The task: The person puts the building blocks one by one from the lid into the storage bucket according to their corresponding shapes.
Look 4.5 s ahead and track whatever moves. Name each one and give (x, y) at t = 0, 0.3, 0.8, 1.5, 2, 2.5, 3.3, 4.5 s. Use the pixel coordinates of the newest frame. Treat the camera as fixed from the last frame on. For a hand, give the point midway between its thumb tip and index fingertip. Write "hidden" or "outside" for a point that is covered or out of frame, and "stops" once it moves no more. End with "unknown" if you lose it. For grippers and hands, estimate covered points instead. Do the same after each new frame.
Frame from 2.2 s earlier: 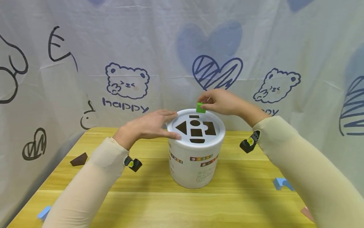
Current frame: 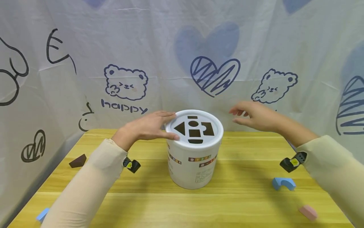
pink half-round block: (309, 213) (309, 213) (309, 213) (309, 213) (309, 213) (309, 213) (307, 212) (300, 210)
right hand: (228, 117) (239, 123) (258, 136) (277, 160) (292, 181) (301, 198) (295, 204) (290, 203)

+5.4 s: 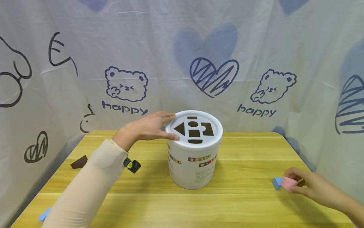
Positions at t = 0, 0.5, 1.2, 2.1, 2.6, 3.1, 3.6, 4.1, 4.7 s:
pink half-round block: (289, 184) (275, 163) (237, 144) (201, 135) (195, 138) hidden hidden hidden hidden
right hand: (279, 180) (264, 160) (230, 143) (196, 135) (190, 138) (193, 137) (217, 132) (242, 140) (260, 158)

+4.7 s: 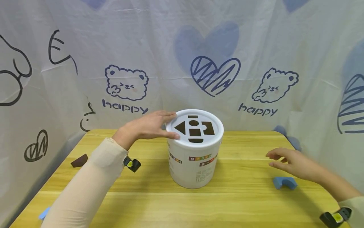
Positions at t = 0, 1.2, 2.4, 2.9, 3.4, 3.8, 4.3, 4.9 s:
light blue arch block: (285, 182) (287, 185) (269, 174) (258, 159) (248, 141) (234, 128) (218, 121) (207, 125)
right hand: (261, 157) (275, 183) (258, 170) (247, 156) (237, 139) (225, 127) (210, 121) (203, 124)

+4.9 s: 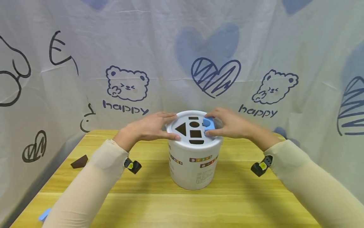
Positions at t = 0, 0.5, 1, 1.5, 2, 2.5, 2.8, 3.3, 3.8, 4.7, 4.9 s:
left hand: (177, 126) (177, 125) (178, 125) (177, 125) (158, 123) (143, 131) (135, 136) (130, 142) (126, 144) (126, 152) (126, 152)
right hand: (203, 125) (204, 126) (211, 125) stops

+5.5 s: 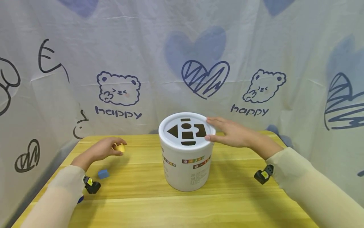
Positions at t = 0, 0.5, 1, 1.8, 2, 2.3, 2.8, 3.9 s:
yellow half-round block: (120, 149) (131, 139) (142, 129) (176, 127) (186, 131) (191, 139) hidden hidden
left hand: (128, 148) (137, 139) (147, 129) (180, 128) (189, 131) (194, 139) (192, 142) (144, 141)

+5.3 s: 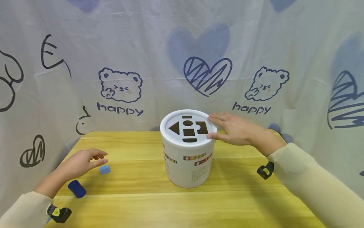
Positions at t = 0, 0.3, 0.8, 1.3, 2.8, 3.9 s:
small light blue square block: (105, 170) (105, 170) (105, 170) (106, 170) (132, 139) (176, 109)
left hand: (111, 156) (110, 161) (108, 168) (109, 168) (133, 139) (175, 110)

